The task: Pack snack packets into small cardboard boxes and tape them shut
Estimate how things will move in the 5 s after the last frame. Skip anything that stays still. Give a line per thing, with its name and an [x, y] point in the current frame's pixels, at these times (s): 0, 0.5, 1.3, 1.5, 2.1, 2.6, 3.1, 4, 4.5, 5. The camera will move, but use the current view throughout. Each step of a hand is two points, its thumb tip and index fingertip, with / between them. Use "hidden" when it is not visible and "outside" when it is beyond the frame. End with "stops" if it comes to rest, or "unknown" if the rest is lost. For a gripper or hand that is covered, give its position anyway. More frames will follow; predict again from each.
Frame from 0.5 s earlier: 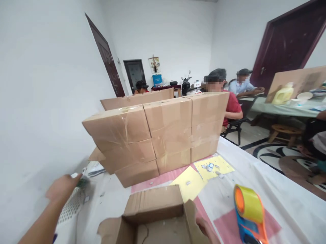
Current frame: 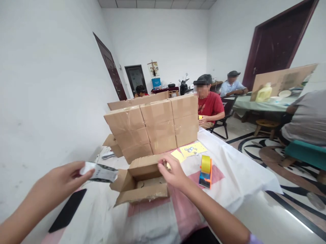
small cardboard box with glossy taped flaps: [144, 182] [147, 199] [143, 193] [145, 193] [145, 189] [150, 189] [151, 188] [149, 188] [149, 187] [145, 188]
green and white snack packet: [100, 173] [146, 181] [146, 191] [146, 193] [149, 191] hidden hidden hidden hidden hidden
orange and blue tape dispenser with yellow roll: [206, 171] [206, 171] [206, 171] [206, 171] [206, 171] [206, 171] [206, 171] [206, 171] [205, 172] [200, 178]
left hand: [95, 170]/[78, 178] [134, 194]/[135, 180] [155, 219]/[158, 204] [156, 220]/[159, 205] [149, 209]/[146, 198] [129, 192]/[115, 186] [129, 191]/[127, 175] [145, 191]/[147, 182] [145, 191]/[147, 182] [166, 197]/[168, 192]
right hand: [159, 165]/[157, 166] [143, 190]/[138, 173] [150, 193]/[145, 186] [147, 189]/[144, 186] [156, 173]/[155, 170] [168, 177]/[165, 164] [166, 174]/[163, 165] [218, 177]/[219, 171] [205, 164]/[202, 166] [201, 169]/[195, 169]

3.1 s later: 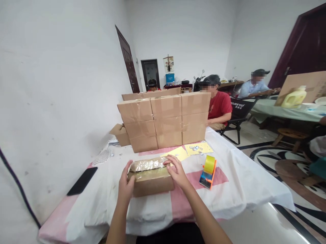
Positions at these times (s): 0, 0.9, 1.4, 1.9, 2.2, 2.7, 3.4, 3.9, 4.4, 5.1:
orange and blue tape dispenser with yellow roll: [208, 172] [208, 172] [207, 171] [201, 176] [188, 181] [187, 182] [189, 182] stops
left hand: [132, 175]/[132, 161] [147, 177]/[149, 170] [146, 178]/[149, 171] [165, 187]/[167, 183] [186, 191]/[184, 188] [186, 193]/[185, 195] [189, 204]/[187, 207] [190, 204]/[187, 201] [189, 203]/[185, 201] [188, 204]/[185, 203]
right hand: [168, 166]/[166, 157] [221, 178]/[222, 173] [208, 164]/[206, 165] [203, 168]/[197, 167] [195, 171]/[189, 177] [192, 175]/[188, 182] [197, 173]/[192, 180] [198, 173]/[192, 178] [197, 174]/[192, 181] [199, 175]/[193, 181]

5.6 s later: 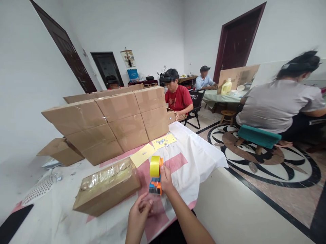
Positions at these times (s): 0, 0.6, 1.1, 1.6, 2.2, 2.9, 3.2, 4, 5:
orange and blue tape dispenser with yellow roll: [156, 175] [159, 174] [158, 180] [160, 182] [161, 183] [161, 183] [161, 183] [161, 182] [164, 185]
left hand: [153, 199]/[151, 194] [154, 204]/[151, 203] [154, 204]/[155, 205] [156, 205]/[156, 208] [158, 207]/[157, 213] [157, 206]/[157, 215] [158, 208]/[157, 215] [158, 208]/[156, 215] [155, 205]/[156, 217]
right hand: [162, 166]/[158, 174] [166, 165]/[160, 170] [168, 170]/[161, 172] [169, 170]/[164, 172] [170, 172]/[165, 175] [171, 172]/[165, 176] [172, 172]/[166, 177] [171, 171]/[167, 174] [174, 172]/[168, 179]

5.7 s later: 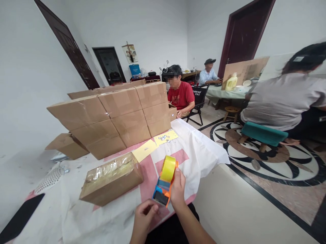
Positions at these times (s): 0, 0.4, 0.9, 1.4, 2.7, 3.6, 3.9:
orange and blue tape dispenser with yellow roll: [166, 180] [166, 183] [178, 148] stops
strip of clear tape: hidden [162, 210] [139, 208] [117, 206] [89, 180] hidden hidden
right hand: [176, 168]/[171, 173] [177, 168]/[174, 175] [183, 139]/[178, 143] [174, 143]/[178, 142] [88, 178]/[90, 179] [151, 146]/[151, 147] [132, 176]/[132, 154]

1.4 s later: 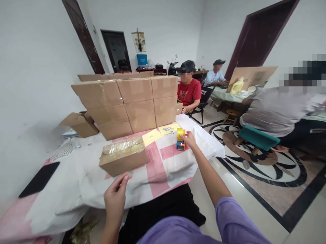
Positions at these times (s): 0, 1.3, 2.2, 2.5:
strip of clear tape: [130, 175] [106, 153] hidden hidden
left hand: [127, 177]/[127, 175] [107, 165]/[107, 159] [104, 165]/[104, 158] [105, 163]/[105, 158]
right hand: [180, 133]/[183, 133] [106, 151]/[107, 153] [158, 134]/[157, 135] [143, 155]/[142, 138]

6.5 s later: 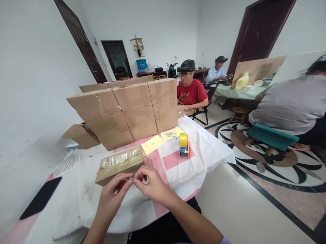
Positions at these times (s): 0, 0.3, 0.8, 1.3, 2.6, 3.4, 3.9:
small cardboard box with glossy taped flaps: [121, 165] [121, 165] [121, 165] [124, 167] [123, 169] [124, 171] [169, 145]
tiny white sticker: [132, 179] [135, 182] [161, 160] [149, 159] [146, 162] [147, 167] hidden
left hand: [131, 181]/[130, 176] [133, 183]/[131, 183] [117, 176]/[112, 169] [103, 175]/[101, 167] [102, 176]/[106, 176] [101, 177]/[106, 175] [112, 181]/[121, 174]
right hand: [134, 181]/[136, 182] [136, 184]/[137, 184] [157, 159]/[155, 161] [149, 160]/[147, 160] [148, 177]/[147, 159] [141, 187]/[147, 153] [184, 155]/[196, 134]

